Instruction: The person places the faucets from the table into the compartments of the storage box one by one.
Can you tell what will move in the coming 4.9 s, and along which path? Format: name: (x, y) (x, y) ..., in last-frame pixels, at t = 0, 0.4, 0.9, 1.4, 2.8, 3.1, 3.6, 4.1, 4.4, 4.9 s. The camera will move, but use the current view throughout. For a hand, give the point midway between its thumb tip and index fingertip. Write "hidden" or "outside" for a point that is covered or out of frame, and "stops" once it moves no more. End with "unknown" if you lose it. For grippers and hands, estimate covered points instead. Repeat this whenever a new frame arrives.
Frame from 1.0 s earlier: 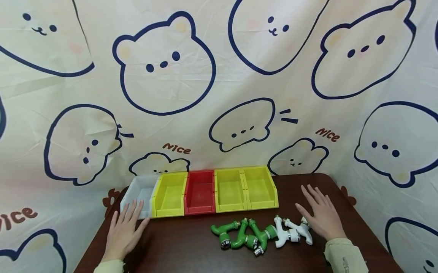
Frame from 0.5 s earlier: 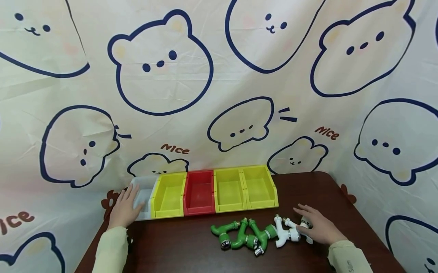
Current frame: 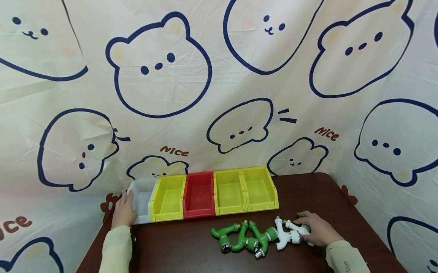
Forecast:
white plastic faucet: (298, 230) (298, 229) (302, 221) (288, 206) (258, 184) (256, 182) (254, 184) (252, 186) stops
right hand: (293, 231) (293, 233) (295, 223) (281, 207) (253, 185) (251, 185) (250, 186) (250, 188) (250, 190) (249, 192)

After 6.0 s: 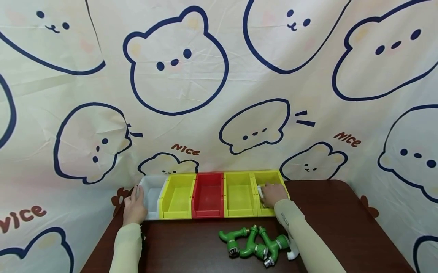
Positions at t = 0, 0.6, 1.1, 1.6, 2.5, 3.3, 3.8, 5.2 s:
right hand: (258, 198) (259, 199) (263, 200) (263, 198) (263, 197) (262, 198) (265, 197) (284, 237)

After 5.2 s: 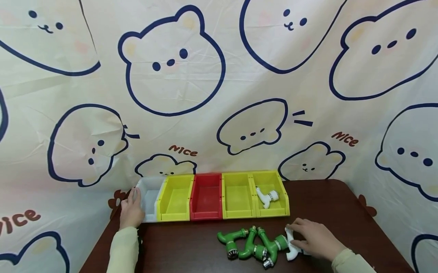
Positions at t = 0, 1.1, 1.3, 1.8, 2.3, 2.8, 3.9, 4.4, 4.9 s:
white plastic faucet: (292, 244) (294, 244) (294, 244) (294, 242) (292, 220) (272, 206) (236, 192) (235, 194) (235, 197)
right hand: (283, 237) (287, 246) (287, 246) (290, 244) (288, 221) (267, 206) (232, 193) stops

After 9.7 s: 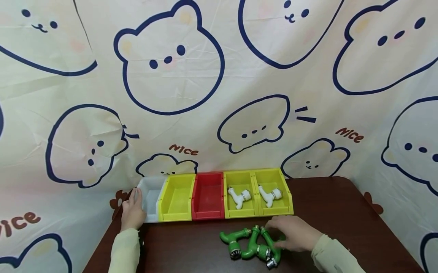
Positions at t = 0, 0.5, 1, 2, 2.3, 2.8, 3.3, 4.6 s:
green faucet with metal nozzle: (274, 246) (275, 246) (274, 246) (265, 221) (255, 211) (233, 198) (219, 193) (206, 192)
right hand: (264, 239) (270, 246) (268, 247) (260, 220) (250, 211) (228, 199) (215, 193) (201, 193)

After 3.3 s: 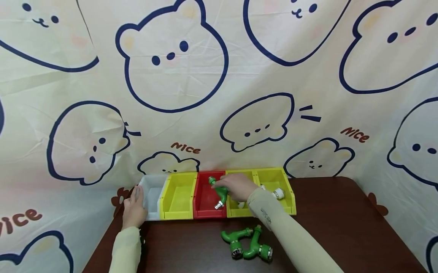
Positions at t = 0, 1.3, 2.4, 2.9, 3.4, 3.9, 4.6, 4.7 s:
green faucet with metal nozzle: (221, 192) (208, 190) (207, 194) (207, 197) stops
right hand: (217, 192) (203, 191) (203, 195) (203, 198) stops

